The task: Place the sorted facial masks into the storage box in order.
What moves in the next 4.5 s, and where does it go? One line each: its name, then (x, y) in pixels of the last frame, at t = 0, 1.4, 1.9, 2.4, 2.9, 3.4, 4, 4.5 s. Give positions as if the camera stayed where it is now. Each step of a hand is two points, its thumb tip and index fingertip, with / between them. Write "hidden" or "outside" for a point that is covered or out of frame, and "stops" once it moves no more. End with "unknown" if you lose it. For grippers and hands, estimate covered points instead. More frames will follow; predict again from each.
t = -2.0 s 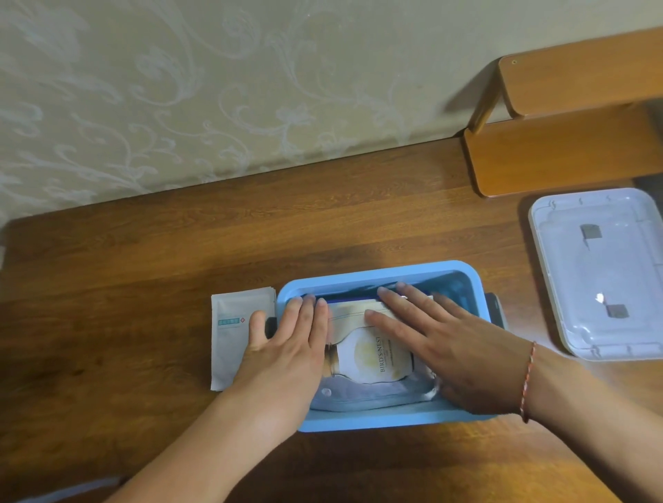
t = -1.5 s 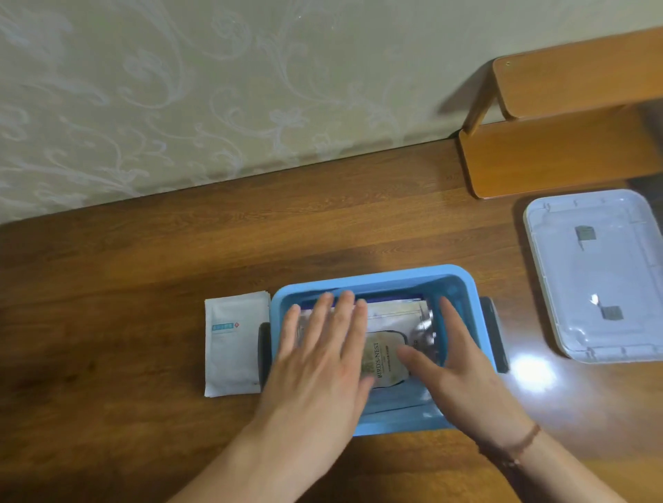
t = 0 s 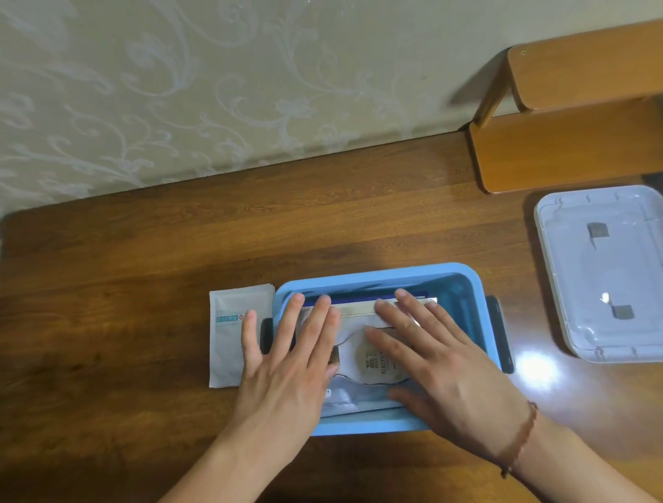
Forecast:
stack of white facial mask packets: (235, 335) (235, 335) (235, 335) (235, 335) (243, 334) (219, 355) (168, 401) (365, 374)
left hand: (328, 367)/(325, 314) (329, 346)/(313, 308) (326, 343)/(318, 303) (209, 326)/(199, 313) (199, 334)/(201, 324) (203, 347)/(208, 347) (88, 455)/(124, 388) (319, 357)/(320, 326)
right hand: (392, 400)/(373, 334) (377, 405)/(355, 319) (373, 404)/(356, 312) (363, 427)/(353, 395) (219, 356)/(265, 319) (212, 364)/(243, 338) (181, 429)/(230, 373) (378, 359)/(384, 330)

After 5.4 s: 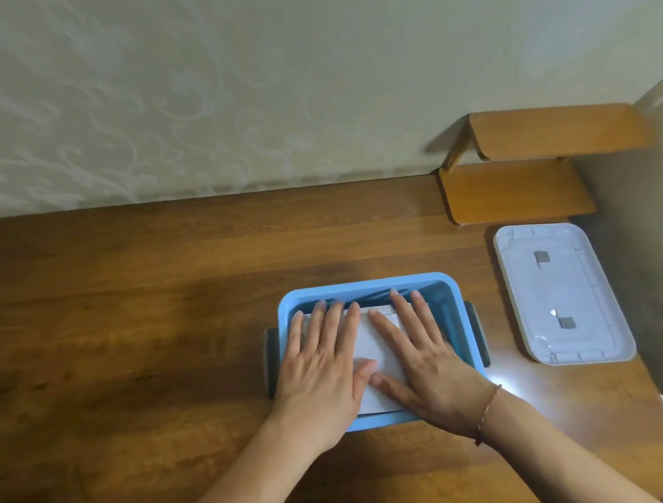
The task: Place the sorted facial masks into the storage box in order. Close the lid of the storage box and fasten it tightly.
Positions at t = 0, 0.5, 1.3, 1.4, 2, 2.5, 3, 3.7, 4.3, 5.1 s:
stack of white facial mask packets: (368, 358) (358, 367) (365, 366) (368, 366) (363, 367) (359, 365) (357, 364) (353, 369) stops
white plastic lid with gray handle: (561, 291) (561, 291) (561, 291) (561, 291) (561, 291) (561, 291) (561, 291) (561, 291) (558, 296) (549, 222)
left hand: (367, 357)/(345, 314) (333, 360)/(291, 313) (367, 363)/(341, 320) (369, 363)/(342, 317) (354, 334)/(335, 307) (326, 412)/(313, 321) (311, 394)/(311, 301) (443, 245)/(427, 208) (543, 233)/(530, 215) (440, 150)/(434, 174)
right hand: (371, 378)/(374, 305) (389, 341)/(401, 320) (378, 328)/(383, 319) (379, 329)/(383, 322) (380, 320)/(382, 325) (399, 390)/(385, 317) (394, 391)/(382, 315) (569, 306)/(572, 292) (602, 366)/(591, 362) (658, 282)/outside

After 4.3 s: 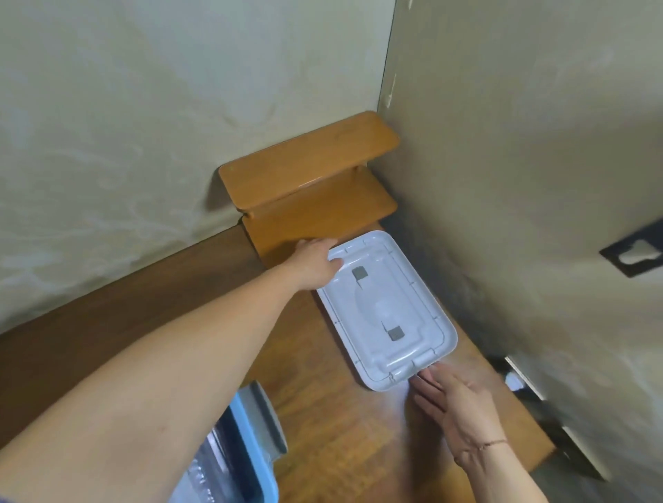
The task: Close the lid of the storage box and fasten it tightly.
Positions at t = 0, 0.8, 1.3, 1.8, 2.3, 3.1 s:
white plastic lid with gray handle: (383, 308) (262, 286) outside (153, 496) (157, 487) (81, 389)
blue plastic storage box: (230, 456) (230, 456) (230, 456) (230, 456) (208, 464) (128, 386)
left hand: (342, 255)/(334, 237) (97, 256)/(111, 282) outside outside outside outside
right hand: (430, 370)/(425, 367) (365, 320)/(370, 292) (213, 480)/(216, 459) (234, 457)/(244, 461) (232, 436)/(239, 394) (142, 345)/(130, 318)

